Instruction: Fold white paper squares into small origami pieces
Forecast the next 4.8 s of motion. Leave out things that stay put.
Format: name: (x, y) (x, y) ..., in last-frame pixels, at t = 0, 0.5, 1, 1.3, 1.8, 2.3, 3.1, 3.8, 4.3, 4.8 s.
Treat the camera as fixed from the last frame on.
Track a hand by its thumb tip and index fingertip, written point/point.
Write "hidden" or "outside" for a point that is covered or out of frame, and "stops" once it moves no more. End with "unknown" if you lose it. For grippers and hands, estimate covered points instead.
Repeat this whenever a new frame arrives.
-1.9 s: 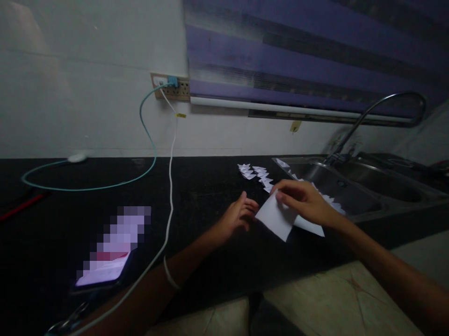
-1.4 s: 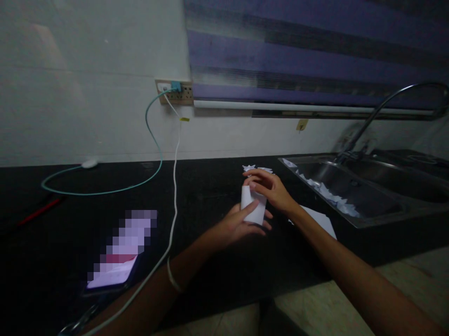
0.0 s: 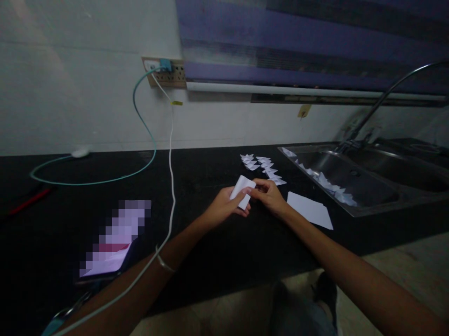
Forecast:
white paper sheet: (243, 191) (241, 189) (241, 189) (241, 190) (246, 191) (251, 188) (252, 189) (250, 199) (250, 200) (249, 195)
left hand: (253, 188)/(251, 194) (251, 187)/(247, 196) (250, 188)/(247, 198) (248, 188)/(248, 198) (250, 191)/(249, 200) (252, 189)/(241, 210) (251, 189)/(239, 212) (246, 185)/(242, 210) (245, 182)/(241, 206) (247, 187)/(247, 190)
right hand: (244, 191)/(248, 192) (246, 185)/(251, 197) (247, 185)/(253, 200) (247, 184)/(253, 200) (247, 194)/(252, 208) unknown

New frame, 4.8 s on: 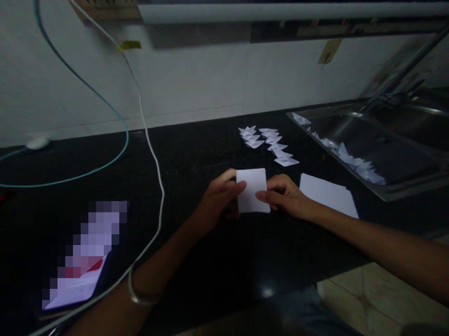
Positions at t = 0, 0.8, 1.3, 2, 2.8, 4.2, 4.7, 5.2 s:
left hand: (249, 181)/(249, 182) (237, 166)/(258, 190) (250, 179)/(251, 198) (255, 192)/(253, 205) (258, 195)/(263, 220) (251, 185)/(246, 203) (249, 187)/(244, 203) (255, 192)/(245, 210)
right hand: (255, 196)/(271, 210) (259, 183)/(253, 178) (260, 174)/(252, 186) (251, 193)/(256, 205) (255, 188)/(256, 207) (256, 199)/(249, 189) (260, 204)/(254, 188) (261, 186)/(256, 189)

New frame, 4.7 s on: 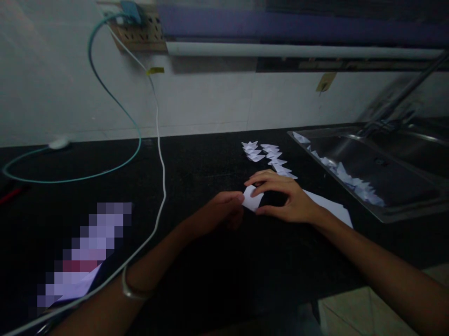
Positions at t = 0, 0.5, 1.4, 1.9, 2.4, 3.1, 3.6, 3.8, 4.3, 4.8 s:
white paper sheet: (252, 198) (254, 203) (250, 200) (253, 189) (253, 186) (247, 191) (248, 192) (246, 192) (248, 199) (249, 200)
left hand: (247, 197)/(242, 213) (253, 203)/(242, 220) (249, 198)/(242, 215) (216, 187)/(200, 178) (186, 191)/(184, 187) (244, 185)/(240, 205) (247, 195)/(241, 204) (247, 195)/(240, 204) (248, 200)/(242, 213) (244, 208)/(244, 215)
right hand: (257, 215)/(252, 198) (259, 196)/(254, 200) (257, 207)/(253, 206) (261, 183)/(259, 188) (261, 180)/(260, 186) (257, 190)/(254, 193) (254, 209)/(248, 198) (254, 208)/(249, 198) (252, 196)/(252, 200) (249, 190)/(249, 195)

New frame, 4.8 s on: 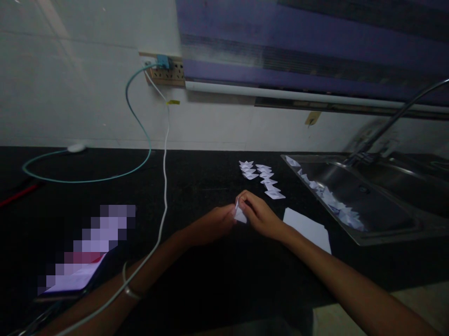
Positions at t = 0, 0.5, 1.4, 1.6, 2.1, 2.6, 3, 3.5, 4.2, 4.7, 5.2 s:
white paper sheet: (240, 213) (240, 212) (241, 210) (241, 210) (241, 209) (238, 204) (236, 203) (237, 210) (241, 209) (239, 216) (232, 221)
left hand: (235, 220)/(234, 226) (237, 211)/(234, 224) (233, 211)/(231, 222) (234, 211)/(232, 223) (234, 206)/(230, 220) (233, 198)/(228, 216) (231, 201)/(228, 210) (234, 207)/(231, 214) (236, 215)/(236, 220) (235, 213)/(234, 220) (235, 214)/(229, 220)
right hand: (241, 203)/(240, 209) (241, 202)/(240, 206) (232, 210)/(236, 202) (233, 212)/(238, 205) (237, 210)/(239, 205) (238, 206)/(238, 210) (244, 206)/(234, 196) (239, 207)/(240, 200) (243, 210)/(247, 207) (242, 214)/(239, 210) (239, 226)/(230, 220)

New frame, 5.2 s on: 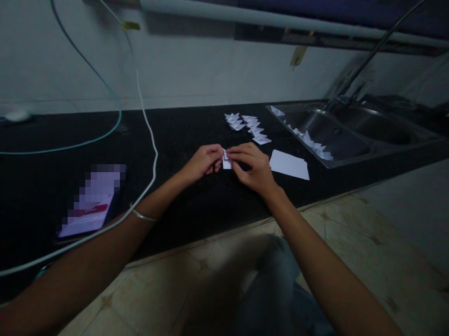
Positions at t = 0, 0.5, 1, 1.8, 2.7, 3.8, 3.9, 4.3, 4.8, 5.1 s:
left hand: (227, 154)/(223, 160) (224, 152)/(222, 160) (224, 154)/(222, 162) (230, 151)/(225, 159) (229, 154)/(224, 164) (238, 161)/(229, 170) (238, 161)/(228, 166) (234, 157)/(227, 164) (238, 161)/(230, 162) (238, 161)/(228, 161)
right hand: (232, 162)/(223, 158) (231, 166)/(220, 159) (229, 166)/(219, 161) (233, 165)/(220, 163) (228, 162)/(229, 168) (232, 164)/(236, 160) (232, 164)/(235, 159) (231, 164)/(231, 159) (233, 163)/(229, 152) (232, 162)/(232, 156)

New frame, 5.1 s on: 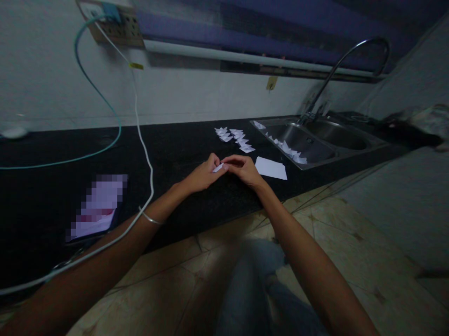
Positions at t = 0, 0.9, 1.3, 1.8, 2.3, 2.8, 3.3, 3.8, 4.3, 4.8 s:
white paper sheet: (219, 168) (225, 173) (225, 175) (224, 173) (223, 169) (221, 162) (218, 158) (219, 160) (218, 160) (213, 156)
left hand: (227, 167)/(219, 167) (228, 166)/(221, 167) (226, 168)/(224, 177) (227, 170)/(222, 178) (224, 169)/(219, 172) (224, 164)/(223, 172) (221, 162)/(220, 171) (222, 164)/(223, 164) (221, 163)/(221, 168) (223, 160)/(220, 167)
right hand: (223, 167)/(222, 163) (224, 165)/(227, 159) (224, 165)/(228, 162) (224, 163)/(227, 163) (225, 166)/(226, 159) (225, 163)/(226, 156) (225, 164)/(221, 161) (225, 163)/(224, 157) (225, 164)/(223, 156) (223, 173)/(215, 151)

